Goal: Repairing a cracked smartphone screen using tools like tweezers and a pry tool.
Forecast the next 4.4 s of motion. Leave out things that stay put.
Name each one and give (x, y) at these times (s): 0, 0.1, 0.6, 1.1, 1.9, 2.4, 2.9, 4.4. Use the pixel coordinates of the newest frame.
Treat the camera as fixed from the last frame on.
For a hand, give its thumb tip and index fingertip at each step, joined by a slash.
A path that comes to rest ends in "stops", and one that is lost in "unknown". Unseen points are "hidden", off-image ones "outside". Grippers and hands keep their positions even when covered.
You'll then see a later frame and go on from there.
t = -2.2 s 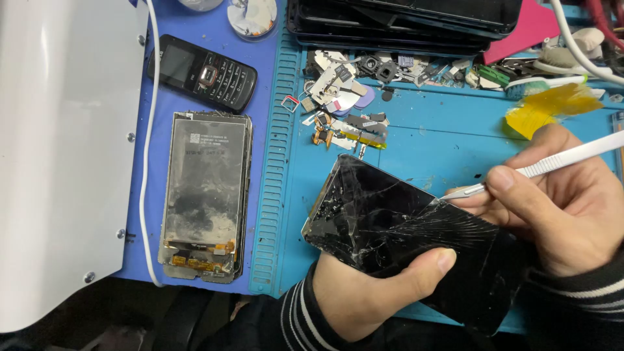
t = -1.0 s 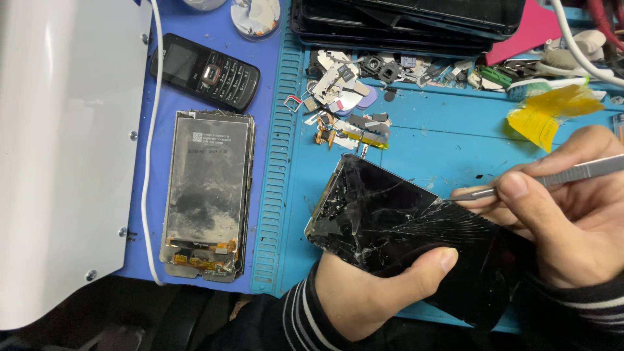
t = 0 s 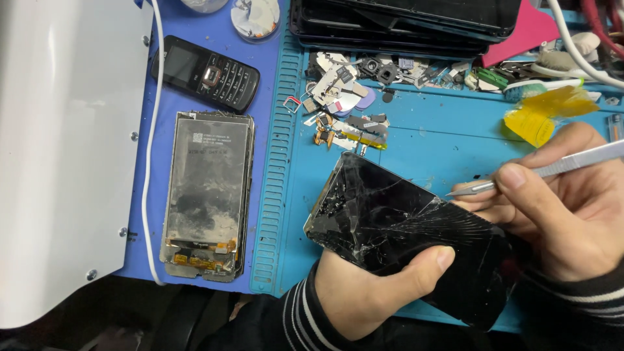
metal scalpel tool: (541, 173) (541, 179) (539, 189) (544, 200) (540, 174) (544, 176) (547, 186) (544, 177)
left hand: (441, 259)/(468, 216) (440, 258)/(461, 219) (440, 258)/(447, 234) (442, 257)/(442, 231) (447, 264)/(473, 212) (445, 261)/(472, 219) (443, 266)/(456, 242) (446, 269)/(469, 228)
right hand: (512, 175)/(531, 166) (521, 178)/(541, 161) (519, 187)/(539, 165) (520, 195)/(552, 167) (504, 183)/(519, 172) (508, 179)/(534, 169) (513, 184)/(548, 163) (511, 184)/(530, 172)

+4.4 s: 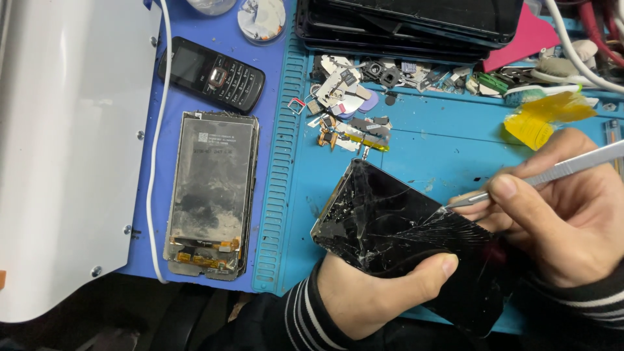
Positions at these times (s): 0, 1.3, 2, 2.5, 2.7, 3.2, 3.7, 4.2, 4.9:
metal scalpel tool: (539, 178) (554, 185) (551, 189) (544, 174) (550, 177) (555, 182) (551, 182) (549, 177) (547, 179)
left hand: (446, 266)/(468, 226) (438, 248)/(454, 216) (435, 249)/(442, 228) (436, 249)/(439, 220) (437, 248)/(446, 218) (434, 250)/(438, 219) (438, 252)/(440, 229) (434, 247)/(443, 225) (436, 253)/(439, 223)
right hand: (507, 185)/(526, 174) (531, 186)/(560, 159) (521, 188)/(555, 165) (513, 186)/(529, 169) (520, 182)/(546, 161) (530, 182)/(557, 158) (520, 185)/(546, 164) (518, 179)/(545, 162) (513, 186)/(537, 167)

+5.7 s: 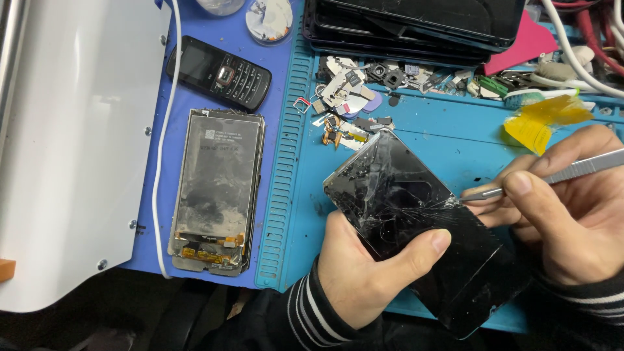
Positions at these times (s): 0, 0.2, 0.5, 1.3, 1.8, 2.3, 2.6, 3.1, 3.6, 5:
cracked black phone screen: (426, 232) (427, 234) (425, 236) (424, 231) (420, 231) (419, 235) (419, 234) (413, 230) (420, 236) (432, 244)
metal scalpel tool: (551, 179) (553, 189) (545, 175) (567, 186) (541, 190) (545, 183) (543, 197) (546, 205) (555, 172) (554, 176)
left hand: (438, 241)/(448, 213) (437, 244)/(441, 218) (438, 247)/(445, 220) (435, 238)/(434, 221) (427, 234)/(426, 196) (424, 235)/(423, 205) (425, 234)/(424, 208) (427, 234)/(422, 207) (427, 239)/(430, 216) (437, 250)/(436, 211)
right hand: (521, 179)/(550, 160) (524, 189)/(556, 161) (508, 186)/(530, 170) (550, 181)/(567, 160) (502, 193)/(538, 181) (515, 184)/(538, 171) (507, 194)/(543, 182) (501, 201)/(540, 181) (523, 164)/(547, 156) (510, 174)/(547, 168)

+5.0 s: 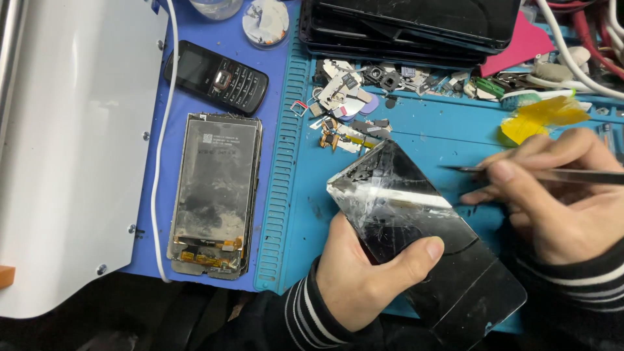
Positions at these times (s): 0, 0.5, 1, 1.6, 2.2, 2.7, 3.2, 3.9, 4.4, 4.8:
cracked black phone screen: (426, 244) (429, 244) (431, 245) (405, 243) (393, 237) (406, 224) (400, 219) stops
metal scalpel tool: (546, 175) (533, 200) (575, 179) (553, 202) (578, 173) (537, 171) (532, 181) (523, 185) (533, 178) (530, 181)
left hand: (431, 250)/(429, 211) (435, 254)/(430, 200) (439, 253)/(437, 217) (417, 251)/(411, 219) (415, 261)/(413, 232) (424, 251)/(429, 214) (425, 248)/(432, 204) (424, 256)/(422, 208) (426, 253)/(436, 209) (424, 252)/(431, 211)
right hand: (503, 173)/(539, 166) (473, 217)/(500, 205) (509, 183)/(541, 179) (473, 216)/(504, 205) (525, 173)/(531, 156) (495, 180)/(517, 166) (505, 181)/(527, 166) (493, 188)/(520, 175) (511, 182)/(528, 163) (502, 183)/(524, 166)

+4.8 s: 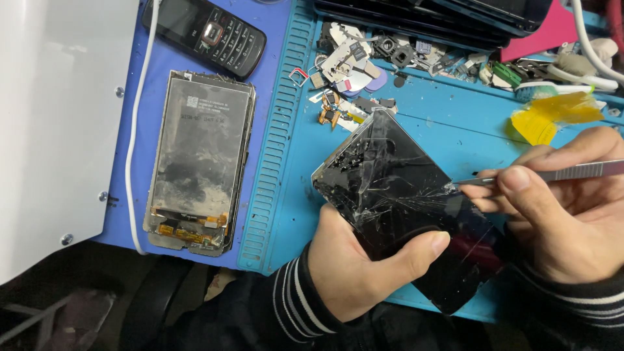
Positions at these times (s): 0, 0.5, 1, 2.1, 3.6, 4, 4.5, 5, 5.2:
cracked black phone screen: (412, 210) (410, 211) (413, 219) (413, 211) (409, 210) (401, 201) (404, 199) stops
left hand: (436, 245)/(449, 202) (434, 245)/(452, 200) (428, 243)/(431, 207) (425, 233)/(446, 212) (417, 225)/(423, 217) (411, 213)/(406, 220) (421, 222)/(419, 204) stops
right hand: (519, 174)/(547, 159) (503, 180)/(539, 169) (524, 181)/(549, 158) (520, 186)/(545, 162) (509, 185)/(529, 171) (516, 189)/(544, 165) (513, 181)/(546, 171) stops

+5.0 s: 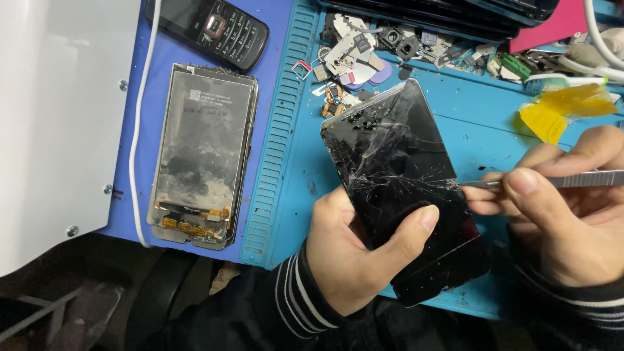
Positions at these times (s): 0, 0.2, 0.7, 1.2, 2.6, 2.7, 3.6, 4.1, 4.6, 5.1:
metal scalpel tool: (556, 181) (556, 182) (558, 183) (552, 189) (554, 177) (554, 178) (558, 186) (554, 174) (550, 170) (549, 176)
left hand: (427, 221)/(429, 197) (425, 218)/(426, 200) (425, 222)/(426, 199) (429, 224)/(434, 199) (427, 223)/(429, 197) (427, 224)/(430, 196) (417, 210)/(424, 208) (404, 203)/(405, 226) (401, 194)/(420, 215) (399, 192)/(406, 213)
right hand: (524, 179)/(553, 167) (521, 178)/(552, 165) (529, 178)/(553, 165) (519, 180)/(553, 167) (533, 174)/(548, 160) (532, 175)/(550, 160) (529, 181)/(559, 162) (524, 174)/(548, 156) (516, 172)/(537, 162) (526, 182)/(545, 162)

